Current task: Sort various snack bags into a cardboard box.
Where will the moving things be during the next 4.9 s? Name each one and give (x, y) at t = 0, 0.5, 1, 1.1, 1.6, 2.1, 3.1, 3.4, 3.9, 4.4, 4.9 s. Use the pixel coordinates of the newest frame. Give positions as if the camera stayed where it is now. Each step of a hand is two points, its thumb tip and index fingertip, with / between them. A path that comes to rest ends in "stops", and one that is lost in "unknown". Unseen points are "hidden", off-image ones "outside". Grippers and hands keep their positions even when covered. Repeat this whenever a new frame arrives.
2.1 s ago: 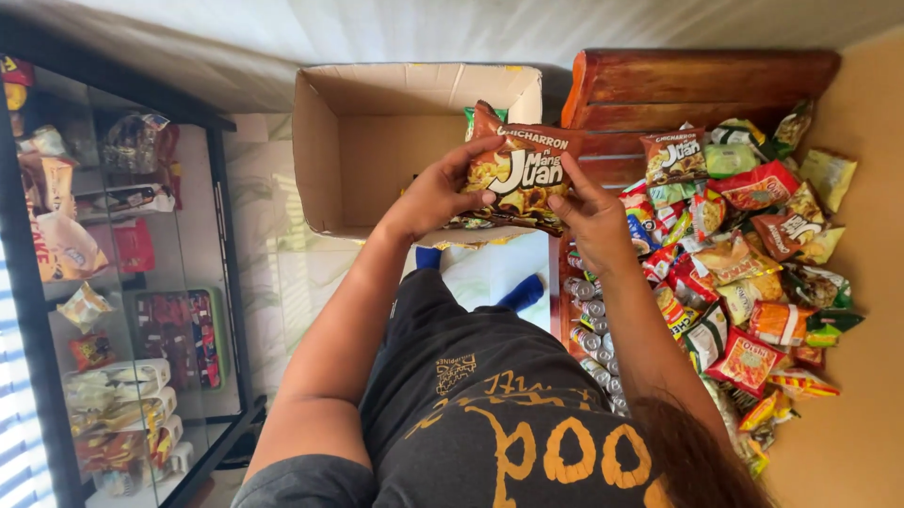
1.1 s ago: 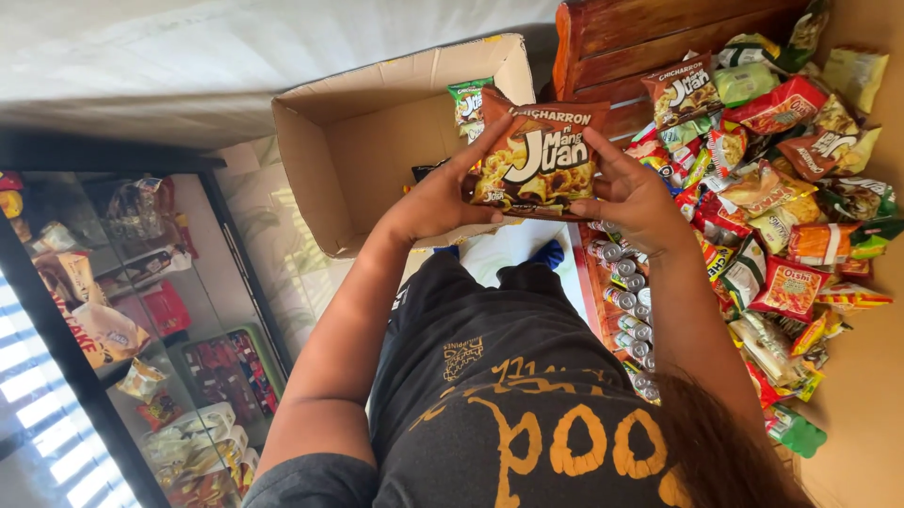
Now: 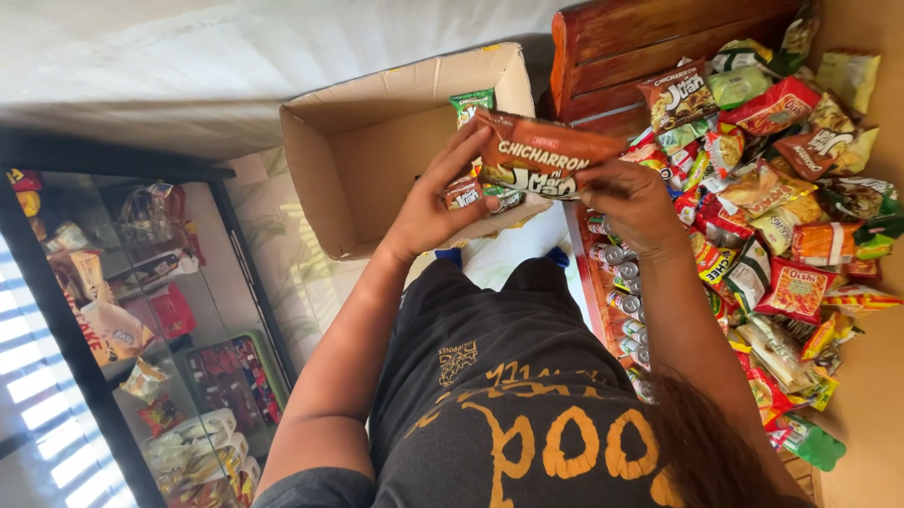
brown Mang Juan chicharron bag: (541, 158) (542, 167) (512, 173) (508, 175) (484, 164) (480, 143) (466, 120) stops
brown Mang Juan chicharron bag: (811, 143) (811, 143) (811, 143) (811, 143) (811, 143) (811, 143) (811, 143) (802, 119) (840, 113) (770, 92) (751, 79)
left hand: (497, 210)/(485, 129) (505, 180)/(509, 127) (487, 161)/(447, 107) (479, 170)/(444, 138) (469, 183)/(457, 163) (464, 166)/(462, 150) (678, 131)/(675, 122) (781, 136)/(762, 114) (804, 104)/(809, 73) (714, 39)/(700, 46) (677, 37)/(700, 43)
right hand: (583, 199)/(583, 173) (591, 187)/(591, 168) (544, 190)/(544, 149) (532, 183)/(535, 150) (499, 165)/(501, 144) (496, 147)/(498, 127) (725, 137)/(746, 119) (806, 151)/(837, 132) (824, 138)/(852, 107) (816, 102)/(819, 99) (785, 95)/(765, 93)

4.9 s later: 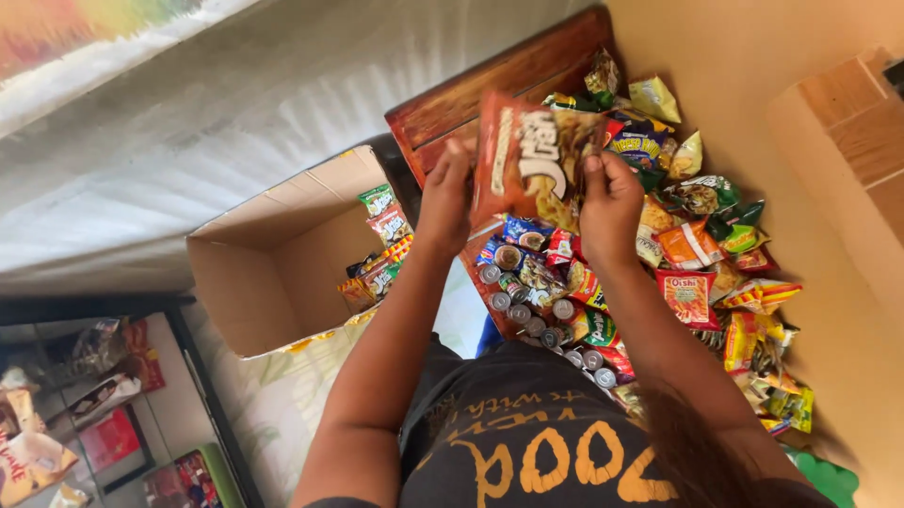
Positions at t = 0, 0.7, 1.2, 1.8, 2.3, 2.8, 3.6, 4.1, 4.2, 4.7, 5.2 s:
brown Mang Juan chicharron bag: (534, 162) (514, 171) (503, 187) (493, 205) (496, 209) (491, 211) (471, 202) (469, 209) (469, 210) (474, 208) (467, 202)
left hand: (455, 143)/(487, 140) (497, 187)/(483, 158) (484, 192)/(474, 172) (485, 206)/(472, 180) (470, 193)/(459, 169) (456, 187)/(457, 176) (428, 197)/(431, 192) (421, 194)/(434, 205) (417, 194)/(432, 204) (416, 197)/(393, 176) (448, 231)/(429, 190)
right hand: (585, 164)/(570, 166) (550, 190)/(568, 140) (536, 190)/(539, 151) (537, 187)/(531, 160) (537, 174)/(535, 164) (535, 170)/(534, 156) (513, 206)/(506, 167) (519, 184)/(519, 174) (517, 187)/(516, 176) (518, 178)/(527, 174) (516, 183)/(514, 166)

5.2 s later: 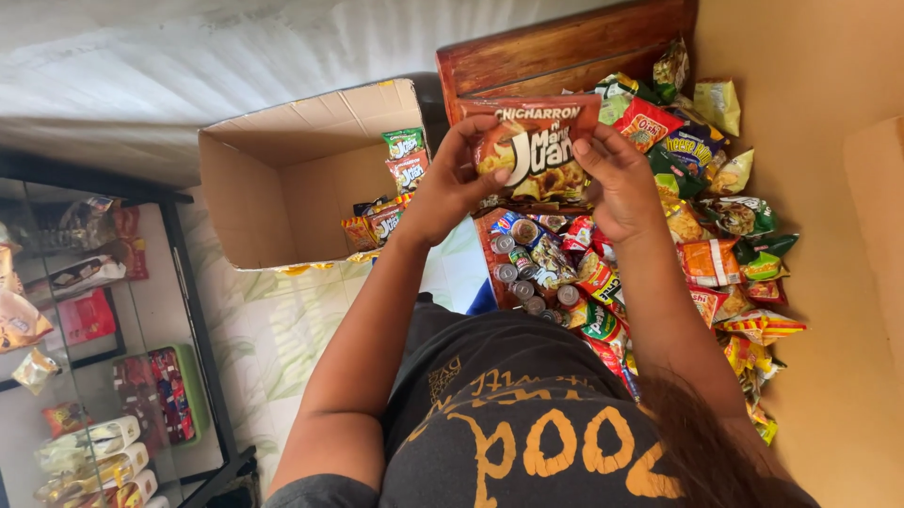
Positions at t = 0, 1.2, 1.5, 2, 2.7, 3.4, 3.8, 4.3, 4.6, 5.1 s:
brown Mang Juan chicharron bag: (535, 150) (523, 164) (518, 167) (484, 138) (496, 148) (518, 168) (527, 177) (540, 178) (531, 179) (519, 168)
left hand: (507, 174)/(497, 124) (502, 203)/(498, 127) (498, 202)/(493, 125) (475, 171)/(446, 98) (483, 179)/(462, 110) (498, 194)/(480, 111) (504, 203)/(494, 120) (506, 196)/(497, 132) (501, 196)/(493, 125) (493, 184)/(472, 117)
right hand: (584, 147)/(586, 128) (546, 196)/(543, 156) (551, 183)/(539, 167) (538, 190)/(528, 180) (538, 188)/(546, 151) (542, 181)/(546, 156) (562, 172)/(561, 157) (575, 169)/(577, 161) (585, 158)/(575, 156) (558, 163)/(552, 148)

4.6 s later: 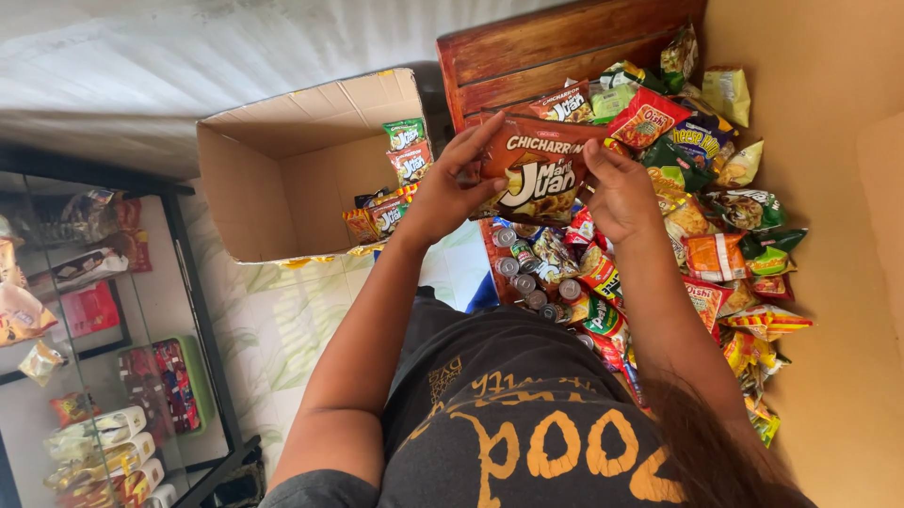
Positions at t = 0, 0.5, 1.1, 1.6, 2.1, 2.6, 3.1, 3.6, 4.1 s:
brown Mang Juan chicharron bag: (537, 171) (525, 159) (537, 140) (523, 148) (526, 169) (517, 172) (512, 175) (499, 188) (476, 196)
left hand: (506, 188)/(499, 115) (498, 176)/(478, 106) (506, 202)/(463, 120) (493, 212)/(483, 176) (485, 232)/(490, 212) (496, 222)/(485, 185) (493, 201)/(453, 132) (477, 201)/(458, 155) (456, 195)/(448, 176)
right hand: (592, 149)/(583, 147) (565, 154)/(559, 139) (542, 186)/(552, 142) (533, 197)/(544, 152) (549, 181)/(551, 165) (545, 180)/(545, 165) (549, 175)/(559, 141) (534, 183)/(536, 156) (519, 177)/(516, 162)

